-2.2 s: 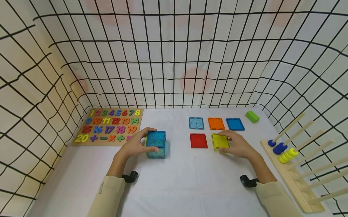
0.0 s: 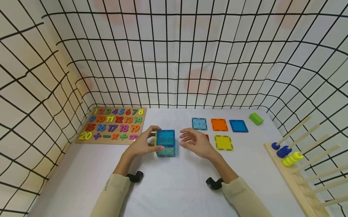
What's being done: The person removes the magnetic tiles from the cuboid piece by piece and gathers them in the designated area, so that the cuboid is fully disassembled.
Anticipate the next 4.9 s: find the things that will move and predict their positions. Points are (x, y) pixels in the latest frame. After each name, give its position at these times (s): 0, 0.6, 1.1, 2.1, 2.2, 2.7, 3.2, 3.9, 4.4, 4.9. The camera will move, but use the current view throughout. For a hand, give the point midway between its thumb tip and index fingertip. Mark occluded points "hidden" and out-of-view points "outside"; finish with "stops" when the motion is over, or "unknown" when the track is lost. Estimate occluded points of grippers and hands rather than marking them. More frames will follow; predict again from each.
blue square magnetic tile: (165, 138) (165, 138) (166, 139) (176, 135) (180, 135) (207, 134) (228, 138) (244, 143) stops
right hand: (183, 137) (174, 137) (172, 138) (182, 136) (186, 136) (212, 135) (235, 138) (249, 142) stops

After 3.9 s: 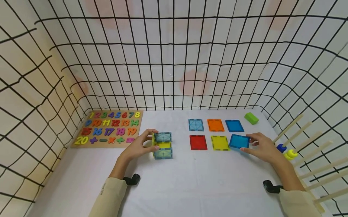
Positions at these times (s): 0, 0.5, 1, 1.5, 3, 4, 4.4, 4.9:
right hand: (244, 142) (245, 145) (244, 143) (234, 135) (176, 145) (162, 151) (162, 150) (169, 147)

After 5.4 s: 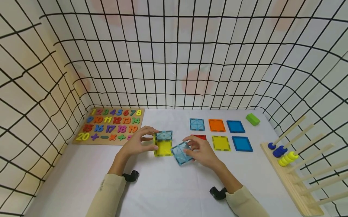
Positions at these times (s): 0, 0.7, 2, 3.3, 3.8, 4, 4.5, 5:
light blue patterned magnetic tile: (183, 154) (198, 157) (200, 162) stops
right hand: (186, 146) (204, 150) (206, 156) (175, 134) (170, 133) (168, 134) stops

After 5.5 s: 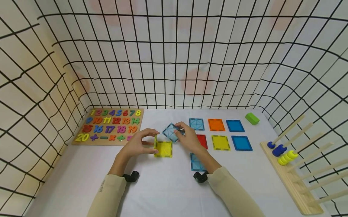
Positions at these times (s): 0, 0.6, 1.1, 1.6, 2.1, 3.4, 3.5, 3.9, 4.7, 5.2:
light blue patterned magnetic tile: (172, 133) (187, 139) (201, 142) (217, 147) (226, 156) (225, 163) stops
right hand: (176, 129) (193, 131) (208, 136) (223, 141) (231, 149) (229, 149) (226, 147) (207, 142) (174, 143) (169, 147)

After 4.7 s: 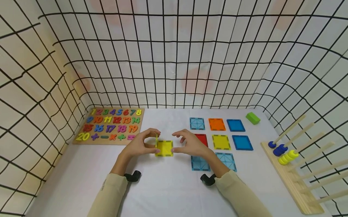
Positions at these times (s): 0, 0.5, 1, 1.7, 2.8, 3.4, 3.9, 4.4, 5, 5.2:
yellow square magnetic tile: (165, 148) (165, 148) (165, 148) (165, 148) (169, 150) (177, 144) (198, 143) (220, 146) (240, 153) (244, 157)
right hand: (175, 142) (170, 146) (166, 146) (165, 149) (169, 150) (178, 145) (198, 144) (220, 147) (241, 154) (244, 158)

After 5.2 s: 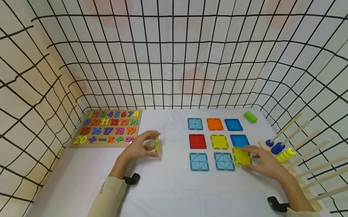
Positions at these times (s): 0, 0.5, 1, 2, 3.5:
yellow square magnetic tile: (242, 156) (247, 161) stops
yellow square magnetic tile: (157, 145) (156, 145) (158, 145) (190, 166) hidden
left hand: (162, 144) (162, 145) (163, 143) (197, 167) unknown
right hand: (242, 157) (246, 162) stops

